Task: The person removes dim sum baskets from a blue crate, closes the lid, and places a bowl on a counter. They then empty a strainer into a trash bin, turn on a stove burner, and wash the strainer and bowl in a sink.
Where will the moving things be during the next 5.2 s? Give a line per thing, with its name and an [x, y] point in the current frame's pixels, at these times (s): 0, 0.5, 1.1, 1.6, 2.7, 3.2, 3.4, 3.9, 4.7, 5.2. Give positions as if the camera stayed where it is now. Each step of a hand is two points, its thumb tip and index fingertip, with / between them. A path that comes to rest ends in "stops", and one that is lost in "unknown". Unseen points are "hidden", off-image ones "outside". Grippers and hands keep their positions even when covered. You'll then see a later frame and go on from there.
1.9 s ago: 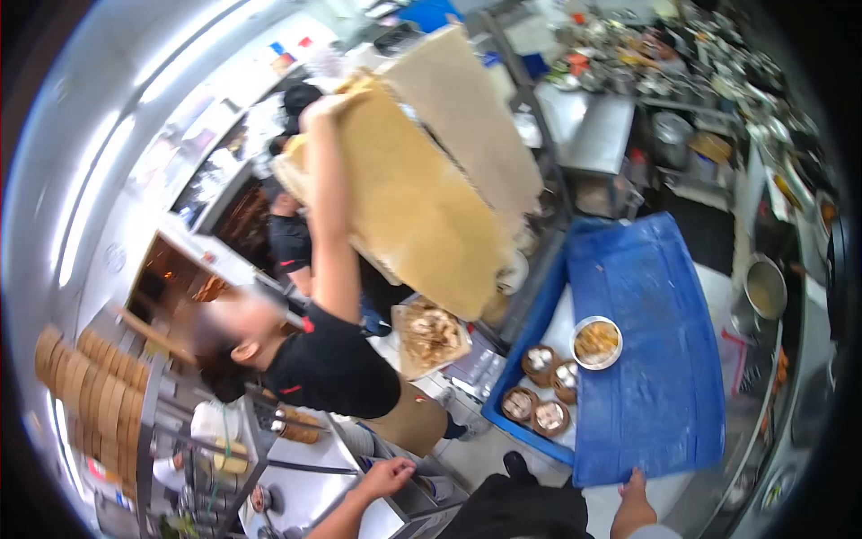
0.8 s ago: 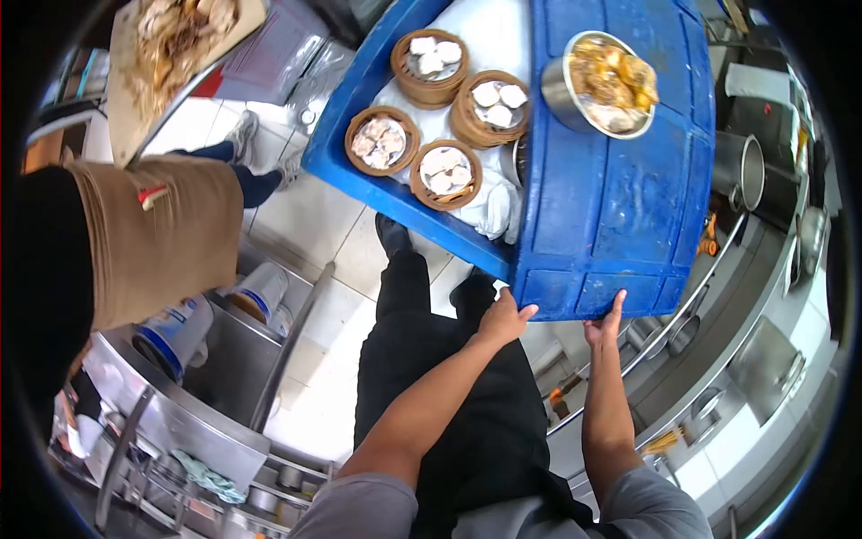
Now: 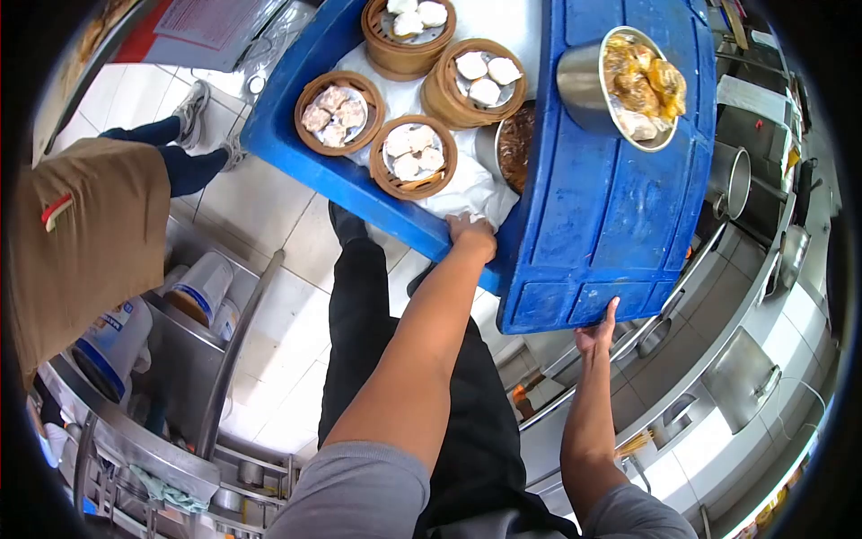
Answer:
blue plastic crate lid: [617, 168] [612, 170] [606, 151] [625, 118] [623, 155] [627, 165] [620, 162] [621, 157] [607, 167] [606, 168]
metal bowl of chicken: [626, 89] [619, 84] [597, 77] [595, 69] [621, 64] [602, 63] [597, 61] [587, 58] [592, 66] [591, 67]
bamboo dim sum basket: hidden hidden hidden hidden hidden hidden hidden outside [513, 231] [520, 230]
left hand: [486, 247]/[489, 228] [488, 243]/[489, 225] [477, 241]/[485, 215] [195, 496]/[191, 486] unknown
right hand: [621, 299]/[598, 292] [616, 299]/[593, 293] [612, 298]/[591, 290] [616, 294]/[588, 281] [610, 292]/[588, 277] [610, 292]/[589, 287] [610, 293]/[586, 287] [611, 295]/[589, 288] stops

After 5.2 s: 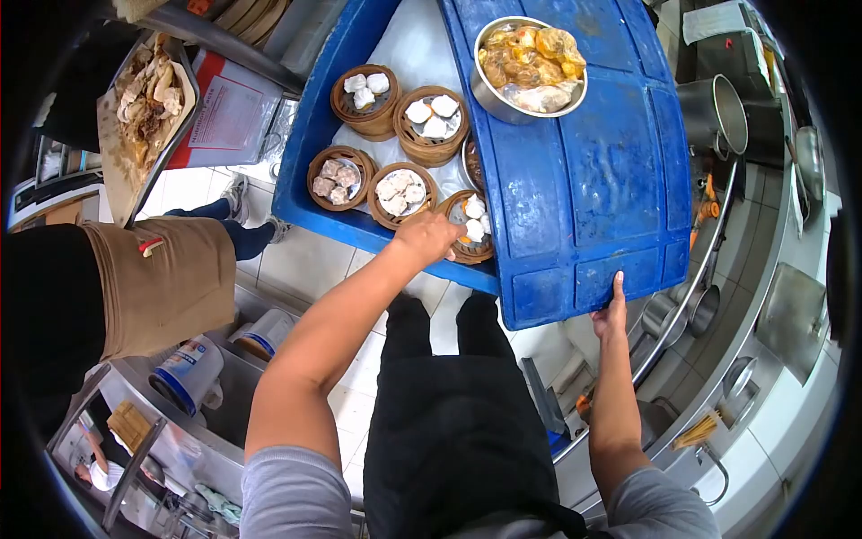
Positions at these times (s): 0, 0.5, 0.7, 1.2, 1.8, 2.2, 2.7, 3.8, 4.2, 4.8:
left hand: [453, 256]/[454, 238] [454, 237]/[445, 221] [460, 203]/[457, 187] [463, 201]/[459, 193] [455, 226]/[450, 222] [477, 247]/[462, 209] [477, 230]/[472, 193] [483, 250]/[475, 197] [481, 251]/[475, 193] [479, 252]/[449, 205]

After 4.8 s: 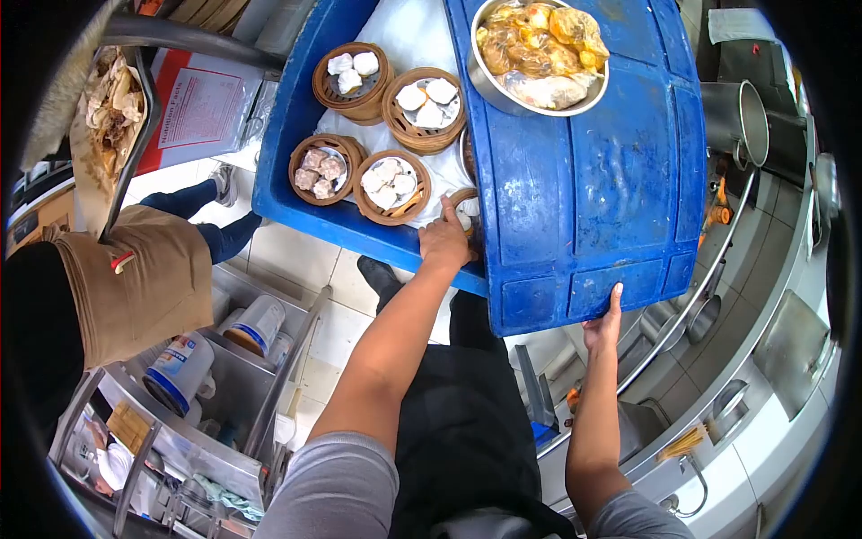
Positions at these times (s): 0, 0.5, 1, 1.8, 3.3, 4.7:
blue plastic crate lid: [587, 155] [585, 103] [572, 95] [587, 93] [596, 154] [593, 138]
bamboo dim sum basket: [124, 429] [124, 429] [124, 429] [140, 461] [457, 228] [467, 235]
left hand: [474, 252]/[444, 200] [421, 314]/[378, 268] [156, 487]/[159, 481] [151, 477]/[157, 475] [433, 217]/[427, 200] [302, 435]/[307, 428]

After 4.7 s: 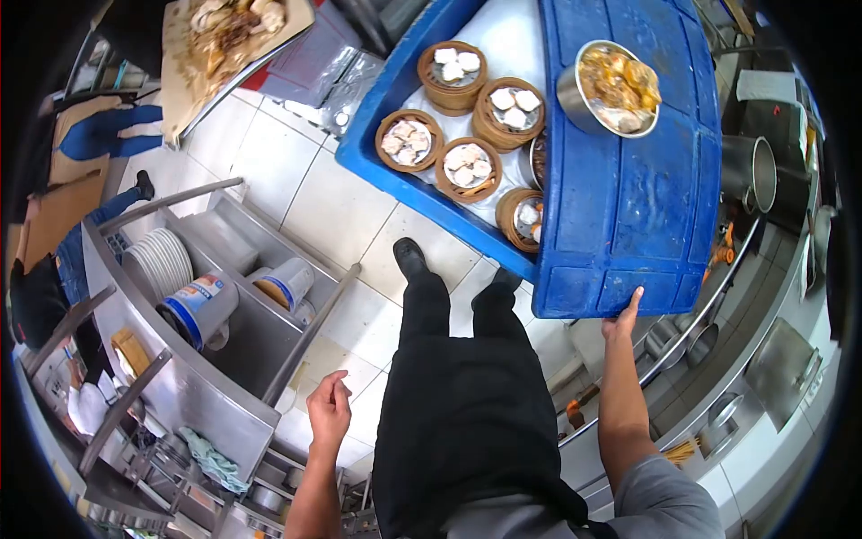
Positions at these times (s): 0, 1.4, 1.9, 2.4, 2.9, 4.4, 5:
blue plastic crate lid: [633, 162] [610, 164] [636, 150] [633, 153] [648, 164] [641, 180] [645, 190]
metal bowl of chicken: [612, 90] [622, 101] [619, 99] [613, 95] [634, 108] [626, 110] [624, 115]
bamboo dim sum basket: [131, 354] [131, 354] [136, 357] [238, 429] [476, 206] [545, 161] [541, 167]
left hand: [339, 384]/[346, 378] [164, 429]/[162, 426] [149, 370]/[145, 370] [264, 462]/[249, 458] [460, 247]/[460, 231] [534, 190]/[532, 179] [528, 201]/[525, 189]
right hand: [643, 287]/[629, 287] [641, 285]/[617, 279] [642, 290]/[618, 289] [639, 290]/[624, 283] [656, 292]/[641, 287] [658, 290]/[643, 287] [671, 291]/[655, 289]

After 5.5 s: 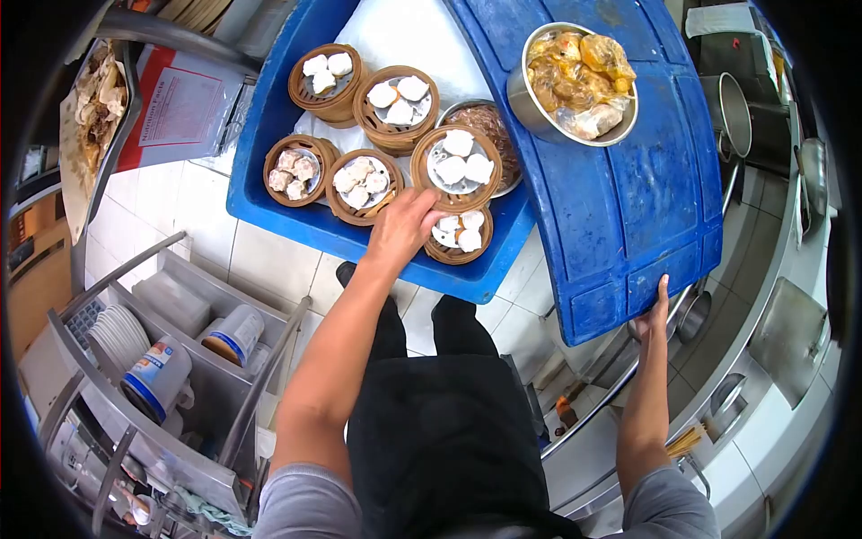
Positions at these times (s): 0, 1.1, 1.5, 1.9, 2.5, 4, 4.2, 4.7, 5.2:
blue plastic crate lid: [613, 155] [606, 153] [612, 137] [608, 123] [597, 92] [441, 27] [435, 25] [458, 40] [459, 38]
metal bowl of chicken: [575, 86] [554, 92] [541, 85] [540, 76] [507, 10] outside outside outside outside
bamboo dim sum basket: [457, 167] [472, 149] stops
left hand: [443, 216]/[438, 199] [510, 184]/[482, 110] [511, 205]/[479, 135] [571, 329]/[547, 305] [503, 323]/[479, 299] [244, 167]/[217, 157] [240, 167]/[217, 158] [313, 3]/outside [233, 169]/[231, 183]
right hand: [669, 277]/[649, 274] [673, 273]/[659, 272] [672, 274]/[659, 275] [666, 282]/[655, 278] [631, 293]/[613, 286] [509, 246]/[535, 248] [506, 245]/[528, 250] [509, 245]/[523, 253] [511, 264]/[506, 275]

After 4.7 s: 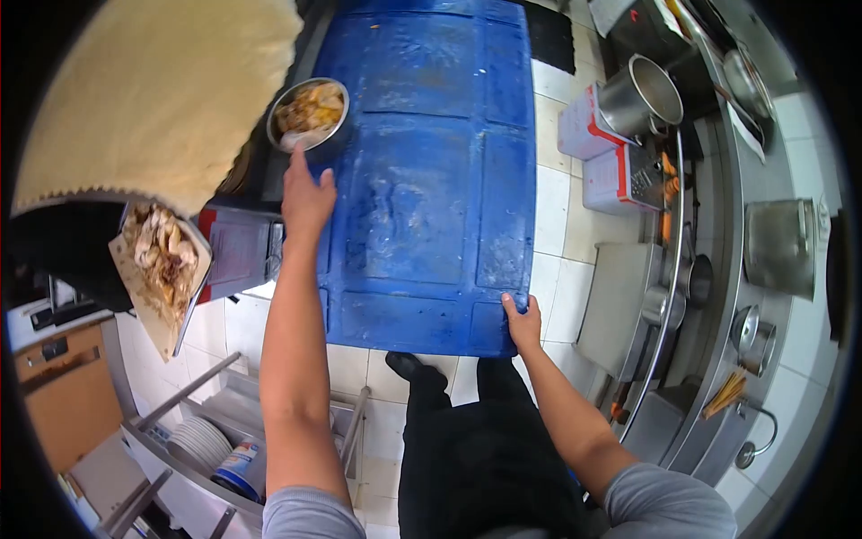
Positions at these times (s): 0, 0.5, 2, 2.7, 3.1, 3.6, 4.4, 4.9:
blue plastic crate lid: [424, 162] [429, 160] [519, 200] [445, 227] [385, 232] [384, 208] [409, 159] [485, 156]
metal bowl of chicken: [308, 117] [317, 114] [423, 99] [345, 115] [311, 119] [309, 96] [323, 76] [368, 76]
left hand: [328, 176]/[299, 148] [297, 294]/[293, 305] [497, 378]/[480, 383] [385, 353]/[373, 354] [309, 310]/[295, 314] [295, 298]/[282, 300] [290, 287]/[282, 288] [397, 280]/[370, 251]
right hand: [507, 296]/[521, 298] [514, 309]/[516, 319] [663, 288]/[647, 292] [589, 318]/[576, 318] [511, 334]/[496, 355] [493, 287]/[521, 264] [484, 257]/[527, 231] [515, 278]/[542, 266]

